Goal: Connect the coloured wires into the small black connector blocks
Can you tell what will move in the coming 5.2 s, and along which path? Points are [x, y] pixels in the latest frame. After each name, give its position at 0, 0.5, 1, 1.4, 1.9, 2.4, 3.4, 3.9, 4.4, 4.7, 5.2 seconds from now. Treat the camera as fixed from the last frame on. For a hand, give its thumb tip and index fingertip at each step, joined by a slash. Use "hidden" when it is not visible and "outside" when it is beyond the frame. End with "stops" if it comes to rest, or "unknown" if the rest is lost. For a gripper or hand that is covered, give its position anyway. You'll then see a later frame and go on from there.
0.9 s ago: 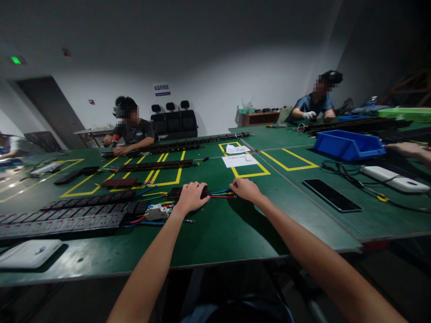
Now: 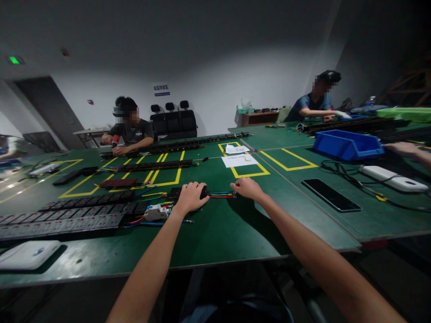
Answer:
right hand: [232, 184]/[237, 193] [231, 190]/[236, 190] [234, 195]/[235, 192] [234, 193]/[235, 192] [233, 193]/[237, 189] [233, 193]/[237, 192] [233, 187]/[239, 192] [231, 187]/[235, 190] [235, 193]/[235, 193] [236, 193]/[234, 189] [237, 197]/[233, 193]

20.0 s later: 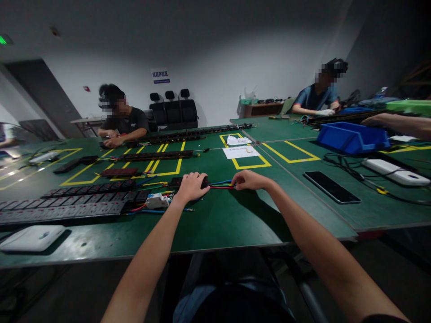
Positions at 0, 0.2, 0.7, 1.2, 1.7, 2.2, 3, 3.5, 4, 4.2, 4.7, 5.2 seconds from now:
right hand: [237, 189]/[232, 187] [237, 189]/[233, 187] [236, 187]/[233, 186] [241, 170]/[240, 169] [240, 178]/[238, 175] [241, 178]/[238, 175] [240, 178]/[237, 175] [237, 180]/[233, 178] stops

